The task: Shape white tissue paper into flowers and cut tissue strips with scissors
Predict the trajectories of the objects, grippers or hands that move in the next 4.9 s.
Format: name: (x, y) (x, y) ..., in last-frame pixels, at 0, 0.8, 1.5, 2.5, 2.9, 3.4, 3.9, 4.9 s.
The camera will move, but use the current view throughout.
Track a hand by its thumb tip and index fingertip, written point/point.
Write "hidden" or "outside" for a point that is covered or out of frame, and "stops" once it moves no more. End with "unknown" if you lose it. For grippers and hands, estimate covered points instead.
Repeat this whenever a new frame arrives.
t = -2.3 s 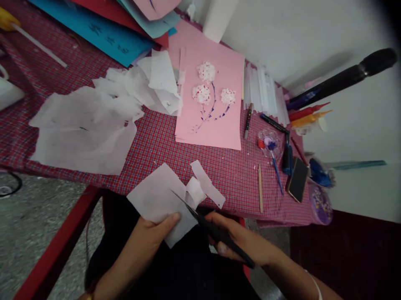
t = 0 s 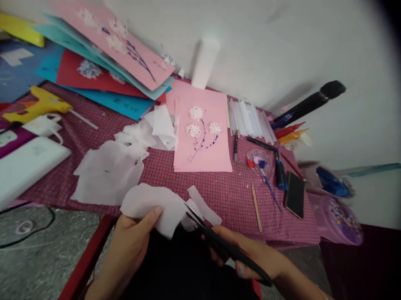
black-handled scissors: (221, 242) (219, 237) (213, 233) (212, 232) (215, 234) (216, 232) (212, 229) (214, 218)
white tissue paper piece: (153, 205) (162, 190) (166, 195) (167, 196) (170, 198) (176, 201) (176, 202) (135, 178)
left hand: (164, 206)/(158, 191) (174, 195)/(162, 176) (174, 195)/(162, 178) (175, 198)/(173, 186) (177, 199)/(177, 191) (184, 201)/(186, 199) (185, 203)/(187, 201) (129, 167)/(128, 158)
right hand: (240, 276)/(206, 245) (218, 262)/(203, 233) (218, 261)/(208, 240) (217, 262)/(207, 239) (226, 269)/(205, 239) (216, 259)/(201, 232) (220, 257)/(203, 232) (223, 254)/(198, 215)

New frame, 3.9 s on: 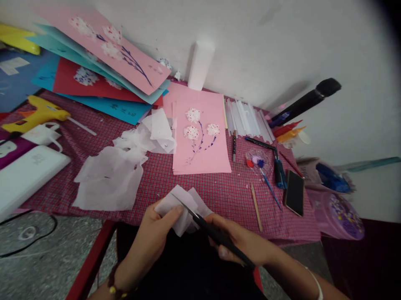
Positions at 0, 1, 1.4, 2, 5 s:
black-handled scissors: (212, 231) (213, 220) (207, 222) (199, 227) (221, 238)
white tissue paper piece: (175, 206) (134, 184) (144, 188) (120, 175) (154, 176)
left hand: (184, 206)/(186, 204) (128, 173)/(127, 164) (142, 178)/(139, 173) (118, 166)/(114, 160) (148, 160)/(145, 162)
right hand: (219, 259)/(203, 234) (222, 255)/(198, 217) (214, 251)/(195, 224) (220, 255)/(189, 239) (232, 267)/(206, 224)

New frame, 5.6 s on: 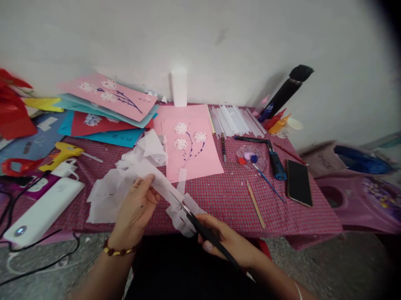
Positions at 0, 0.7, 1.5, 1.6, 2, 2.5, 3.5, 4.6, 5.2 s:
black-handled scissors: (203, 230) (203, 230) (201, 228) (200, 227) (200, 228) (199, 225) (198, 226) (192, 212) (184, 217)
white tissue paper piece: (160, 182) (164, 184) (167, 182) (168, 184) (173, 189) (170, 188) (173, 196) (145, 183) (150, 189)
left hand: (156, 176)/(150, 176) (161, 178)/(158, 176) (170, 189)/(164, 176) (172, 191)/(165, 178) (177, 195)/(171, 183) (171, 190)/(171, 183) (178, 201)/(179, 199) (156, 181)/(151, 188) (156, 191)/(147, 199)
right hand: (201, 250)/(191, 222) (198, 248)/(191, 222) (198, 246)/(189, 221) (197, 245)/(189, 220) (196, 243)/(189, 219) (196, 243)/(191, 220) (195, 243)/(189, 225) (200, 222)/(185, 220) (182, 238)/(177, 224)

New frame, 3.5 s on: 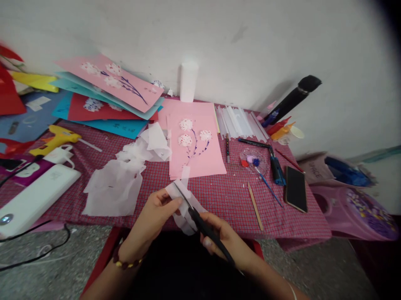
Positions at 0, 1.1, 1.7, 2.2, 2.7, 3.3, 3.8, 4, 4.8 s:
black-handled scissors: (203, 225) (198, 210) (190, 215) (185, 201) (179, 186) (181, 183) (180, 181) (179, 182) (185, 179)
white tissue paper piece: (177, 193) (152, 177) (156, 184) (154, 177) (142, 170) (139, 158) (138, 153) (136, 156) (147, 170)
left hand: (182, 199)/(184, 196) (163, 176)/(156, 183) (163, 187)/(152, 194) (158, 180)/(149, 186) (149, 171)/(140, 179) (150, 159)/(146, 154) (144, 151)/(138, 148) (144, 157)/(139, 150) (157, 173)/(151, 178)
right hand: (201, 243)/(192, 223) (207, 222)/(189, 218) (189, 237)/(181, 222) (183, 213)/(176, 207) (177, 190)/(175, 193) (178, 189)/(172, 190) (184, 182)/(176, 194) (185, 182)/(177, 198) (203, 175)/(182, 187)

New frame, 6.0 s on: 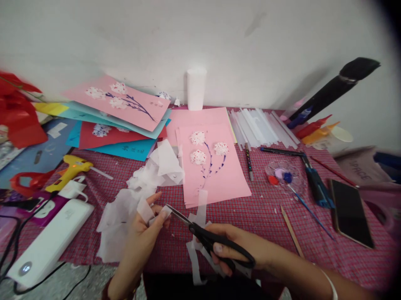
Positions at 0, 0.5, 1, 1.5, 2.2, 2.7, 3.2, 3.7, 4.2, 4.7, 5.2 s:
black-handled scissors: (204, 236) (204, 236) (204, 231) (205, 236) (209, 239) (203, 241) stops
white tissue paper piece: (157, 214) (160, 213) (157, 223) (157, 214) (149, 211) (155, 216) (154, 216) (158, 220) (161, 222) (148, 214) (154, 214)
left hand: (166, 210)/(159, 193) (170, 210)/(163, 194) (158, 224)/(156, 229) (167, 215)/(162, 202) (154, 212)/(154, 212) (159, 218)/(162, 221) (158, 215)/(159, 214) (161, 220)/(164, 223) (166, 221)/(167, 224) (156, 217)/(154, 211) (165, 215)/(166, 208)
right hand: (213, 252)/(206, 249) (210, 253)/(203, 247) (207, 242)/(204, 242) (213, 252)/(204, 246) (219, 262)/(204, 249) (212, 258)/(201, 253) (216, 266)/(204, 256) (214, 259)/(203, 253) (210, 257)/(199, 247) (216, 273)/(200, 248) (211, 269)/(199, 248)

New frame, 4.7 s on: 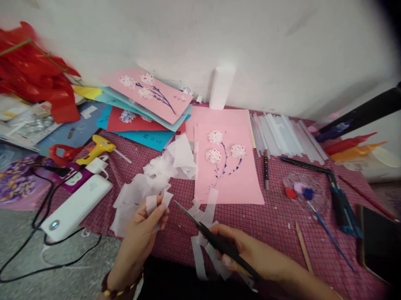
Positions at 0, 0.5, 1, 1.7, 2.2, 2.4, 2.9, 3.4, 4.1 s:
white tissue paper piece: (160, 201) (166, 202) (156, 197) (172, 209) (167, 208) (161, 205) (172, 212) (173, 218) (172, 206)
left hand: (169, 205)/(165, 199) (177, 205)/(177, 198) (153, 189)/(164, 200) (168, 219)/(174, 234) (168, 212)/(176, 220) (166, 206)/(172, 214) (176, 217)/(179, 231) (174, 222)/(178, 227) (171, 210)/(173, 216)
right hand: (222, 271)/(205, 244) (218, 266)/(205, 244) (226, 257)/(212, 244) (228, 273)/(209, 256) (224, 266)/(209, 247) (227, 275)/(208, 250) (218, 276)/(205, 240) (219, 262)/(209, 240) (220, 272)/(205, 237)

